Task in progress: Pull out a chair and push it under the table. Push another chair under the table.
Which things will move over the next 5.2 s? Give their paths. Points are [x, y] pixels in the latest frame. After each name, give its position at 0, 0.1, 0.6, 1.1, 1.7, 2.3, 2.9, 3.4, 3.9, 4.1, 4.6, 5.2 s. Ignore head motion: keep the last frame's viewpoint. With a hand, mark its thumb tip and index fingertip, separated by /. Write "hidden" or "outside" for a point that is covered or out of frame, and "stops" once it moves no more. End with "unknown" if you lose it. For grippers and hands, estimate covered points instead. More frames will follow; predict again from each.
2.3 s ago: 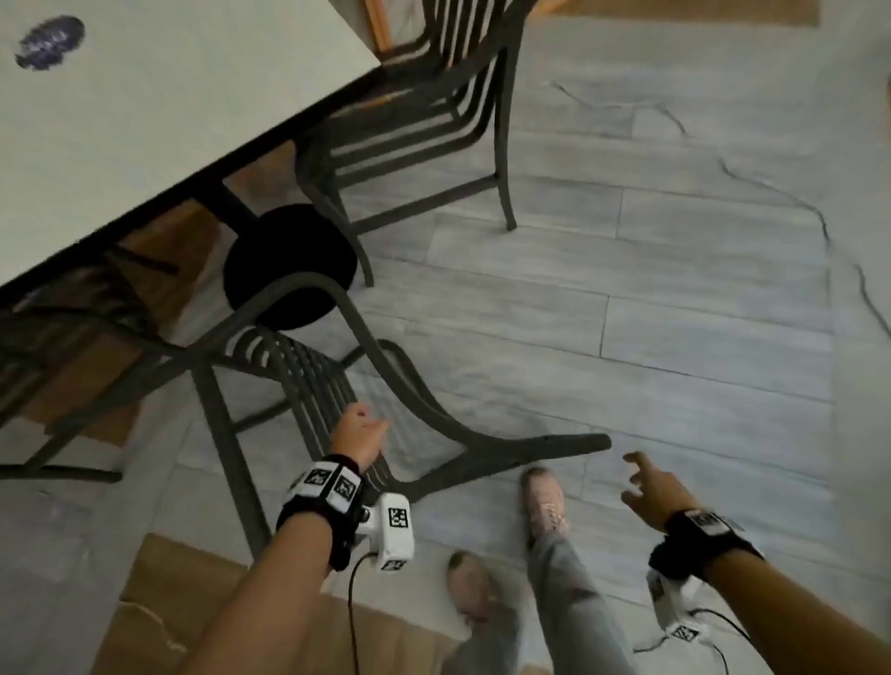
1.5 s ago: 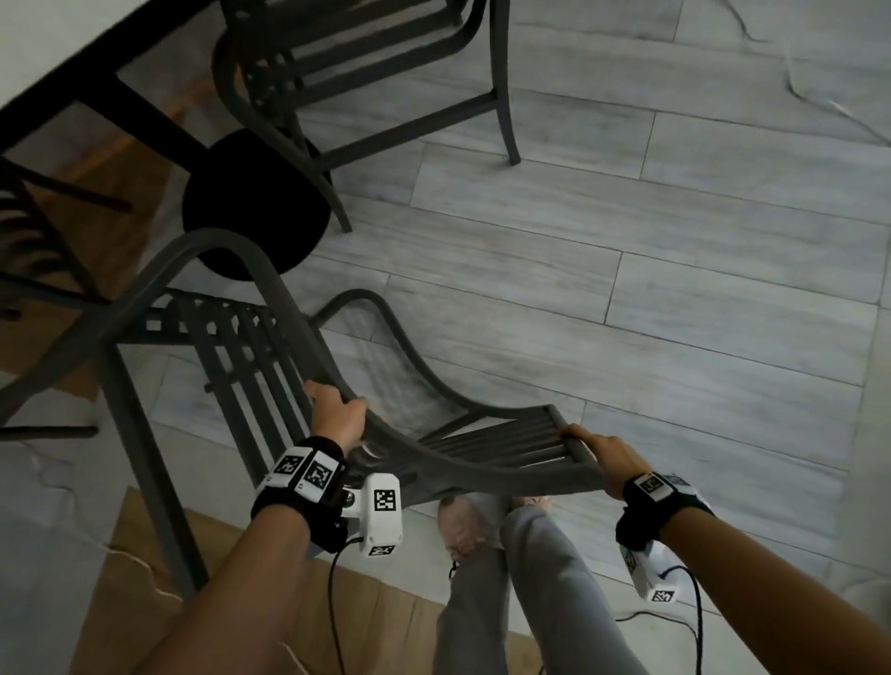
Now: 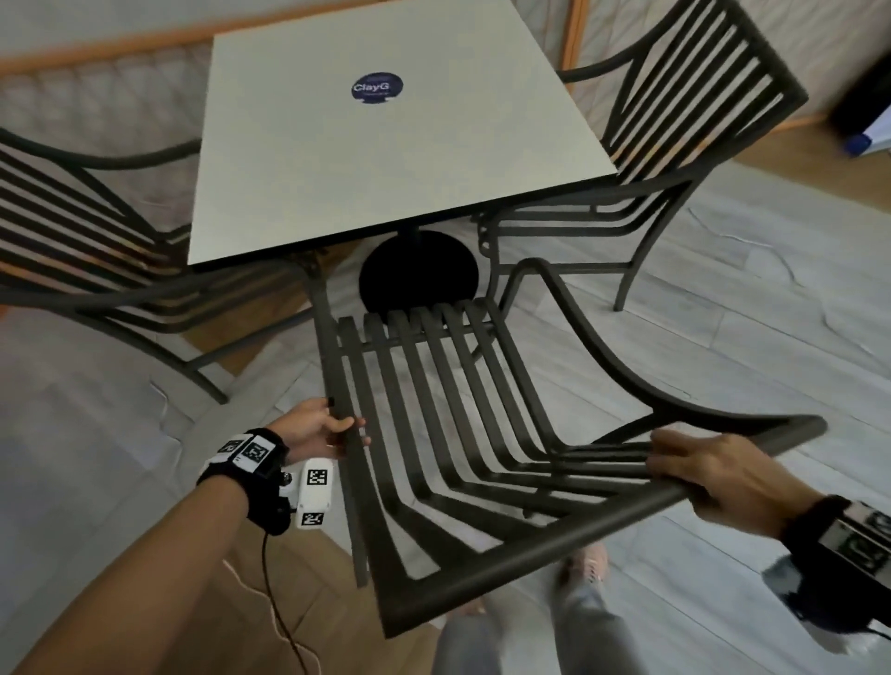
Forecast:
dark slatted armchair: [466, 452] [447, 459] [425, 452] [435, 431] [434, 427] [431, 397] [427, 377] [423, 371] [423, 379] stops
dark slatted armchair: [139, 264] [139, 264] [139, 264] [139, 264] [139, 264] [139, 264] [139, 264] [139, 264] [139, 264] [139, 264] [139, 264] [135, 247]
left hand: [350, 425]/[357, 412] [332, 435]/[336, 427] [322, 431]/[320, 424] [327, 413]/[320, 404] [387, 568]/[403, 503] [369, 506]/[392, 465] [359, 483]/[373, 457] [328, 487]/[342, 457] [113, 494]/[131, 479] outside/[7, 456] outside outside
right hand: [694, 487]/[649, 483] [655, 524]/[616, 526] [539, 547]/[526, 554] [511, 547]/[492, 525] [513, 519]/[494, 500] [490, 452]/[473, 440] [474, 433]/[474, 422] [490, 446]/[483, 434] [209, 459]/[201, 450] [69, 430]/[68, 420] [90, 313]/[106, 303] [172, 284]/[175, 275]

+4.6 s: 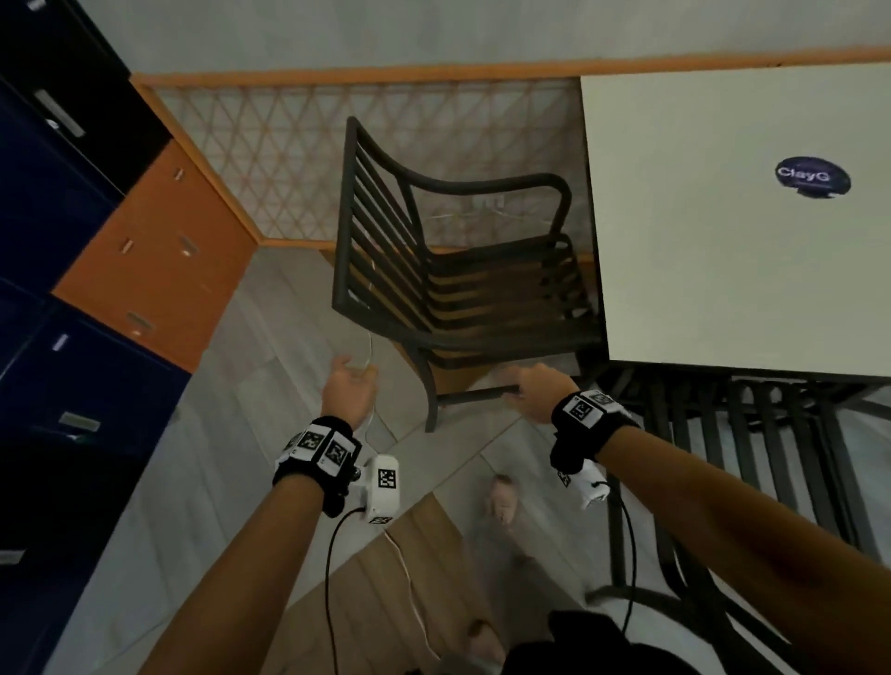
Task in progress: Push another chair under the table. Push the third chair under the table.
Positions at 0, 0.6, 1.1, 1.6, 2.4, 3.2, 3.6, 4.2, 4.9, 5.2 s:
dark slatted armchair: [445, 285] [447, 280] [459, 263] [474, 252] [485, 256] stops
left hand: [378, 366]/[356, 358] [359, 309]/[339, 290] [373, 265]/[347, 262] [385, 244]/[359, 243] [404, 257]/[379, 249] [416, 275]/[394, 257] [439, 312]/[433, 293] [722, 481]/[736, 478] outside outside
right hand: [504, 392]/[506, 378] [509, 344]/[505, 330] [523, 318]/[513, 306] [525, 309]/[518, 300] [549, 329]/[538, 310] [525, 327]/[528, 310] [540, 344]/[543, 327] outside outside outside

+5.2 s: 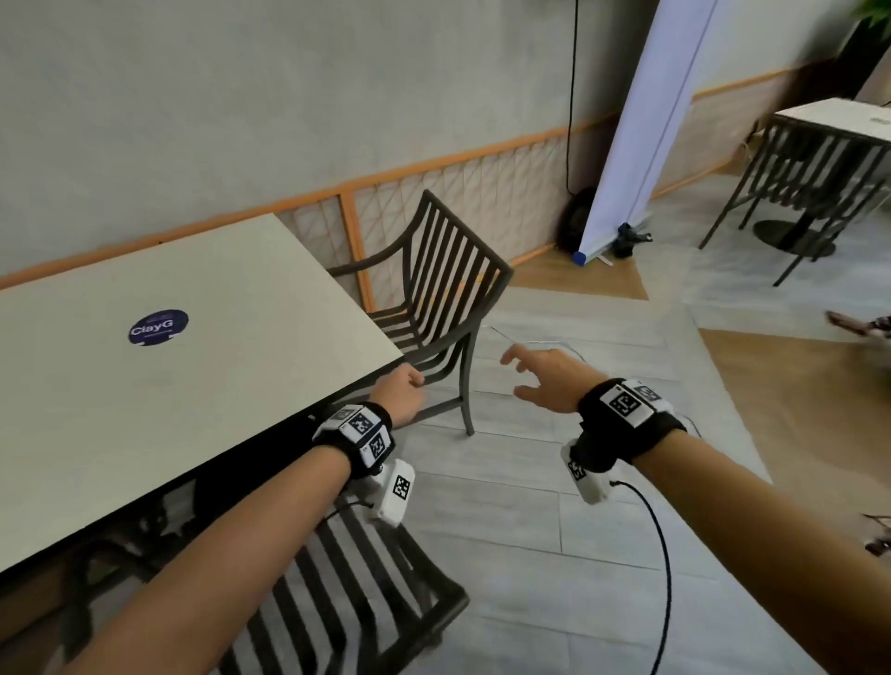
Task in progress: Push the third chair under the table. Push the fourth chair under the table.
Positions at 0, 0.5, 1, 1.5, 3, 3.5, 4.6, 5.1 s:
dark slatted armchair: [327, 605] [327, 605] [327, 605] [327, 605] [327, 605] [327, 605] [327, 605] [290, 611]
dark slatted armchair: [425, 317] [425, 317] [423, 303] [421, 312] [408, 311] [407, 307] [405, 319] [405, 319]
left hand: [419, 394]/[423, 383] [471, 356]/[463, 349] [436, 342]/[426, 337] [421, 358]/[416, 353] [408, 352]/[407, 345] [417, 357]/[410, 342] [379, 644]/[338, 617] outside
right hand: [515, 389]/[506, 362] [530, 312]/[517, 301] [475, 313]/[463, 312] [457, 340]/[440, 333] [444, 331]/[426, 323] [445, 336]/[424, 324] [405, 627]/[370, 605] outside

